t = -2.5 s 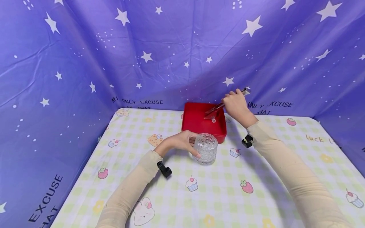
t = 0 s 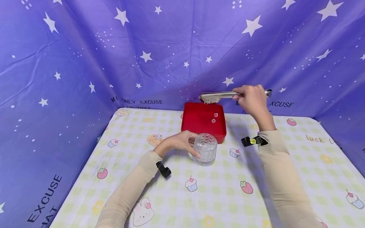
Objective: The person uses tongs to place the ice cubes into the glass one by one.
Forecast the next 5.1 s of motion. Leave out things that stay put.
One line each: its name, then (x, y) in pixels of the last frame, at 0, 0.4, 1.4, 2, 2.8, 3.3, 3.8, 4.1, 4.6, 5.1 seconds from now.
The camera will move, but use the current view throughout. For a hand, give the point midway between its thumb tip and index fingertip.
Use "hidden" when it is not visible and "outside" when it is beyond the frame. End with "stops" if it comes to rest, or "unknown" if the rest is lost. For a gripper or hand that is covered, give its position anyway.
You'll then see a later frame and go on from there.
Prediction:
metal tongs: (234, 95) (240, 95) (243, 106) (239, 112) (237, 115) (235, 117) (233, 117) (233, 116) (233, 110) (232, 103)
right hand: (239, 93) (245, 94) (248, 105) (244, 112) (241, 115) (240, 116) (238, 116) (238, 116) (237, 108) (236, 100)

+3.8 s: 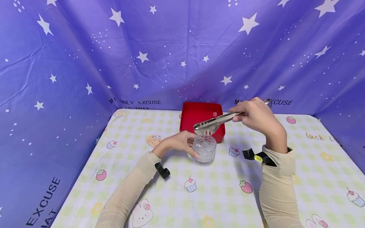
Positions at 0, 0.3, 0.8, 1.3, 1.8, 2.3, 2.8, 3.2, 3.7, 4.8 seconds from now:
metal tongs: (231, 117) (231, 115) (231, 109) (229, 102) (231, 98) (228, 103) (227, 106) (225, 107) (222, 109) (225, 101)
clear ice cube: (212, 120) (212, 120) (212, 120) (212, 120) (212, 120) (212, 120) (212, 120) (210, 120) (204, 121) (201, 111)
right hand: (236, 115) (236, 115) (235, 108) (233, 99) (236, 96) (236, 103) (234, 107) (232, 108) (228, 110) (231, 98)

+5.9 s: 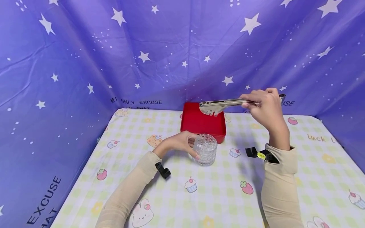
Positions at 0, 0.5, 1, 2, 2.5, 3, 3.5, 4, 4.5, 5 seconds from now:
metal tongs: (241, 102) (241, 106) (238, 113) (233, 116) (236, 103) (237, 102) (233, 99) (227, 99) (227, 100) (225, 102)
right hand: (246, 101) (246, 105) (243, 111) (239, 115) (241, 102) (240, 102) (235, 100) (234, 100) (233, 102) (232, 103)

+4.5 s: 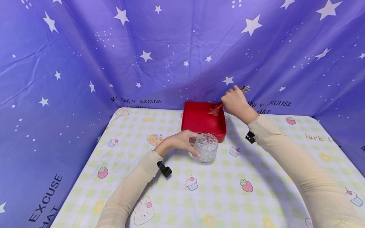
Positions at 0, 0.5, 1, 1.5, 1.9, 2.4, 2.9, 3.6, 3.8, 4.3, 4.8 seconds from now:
metal tongs: (228, 100) (226, 101) (222, 104) (224, 106) (226, 104) (231, 96) (235, 93) (241, 99) (241, 102) (241, 108) (238, 115)
clear ice cube: (216, 114) (212, 115) (207, 116) (208, 116) (207, 113) hidden hidden hidden hidden hidden hidden
right hand: (233, 102) (232, 103) (226, 105) (228, 108) (229, 103) (234, 95) (239, 93) (248, 100) (247, 103) (245, 109) (242, 115)

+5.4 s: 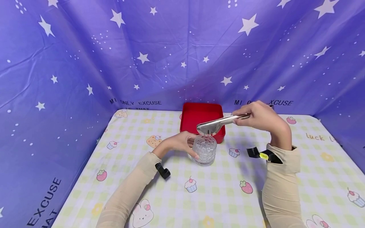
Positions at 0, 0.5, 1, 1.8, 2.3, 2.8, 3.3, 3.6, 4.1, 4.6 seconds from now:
metal tongs: (233, 119) (231, 121) (231, 121) (230, 121) (230, 114) (231, 91) (239, 87) (243, 94) (240, 109) (239, 119)
right hand: (238, 120) (236, 122) (235, 123) (234, 122) (234, 114) (237, 93) (249, 91) (254, 98) (250, 113) (249, 123)

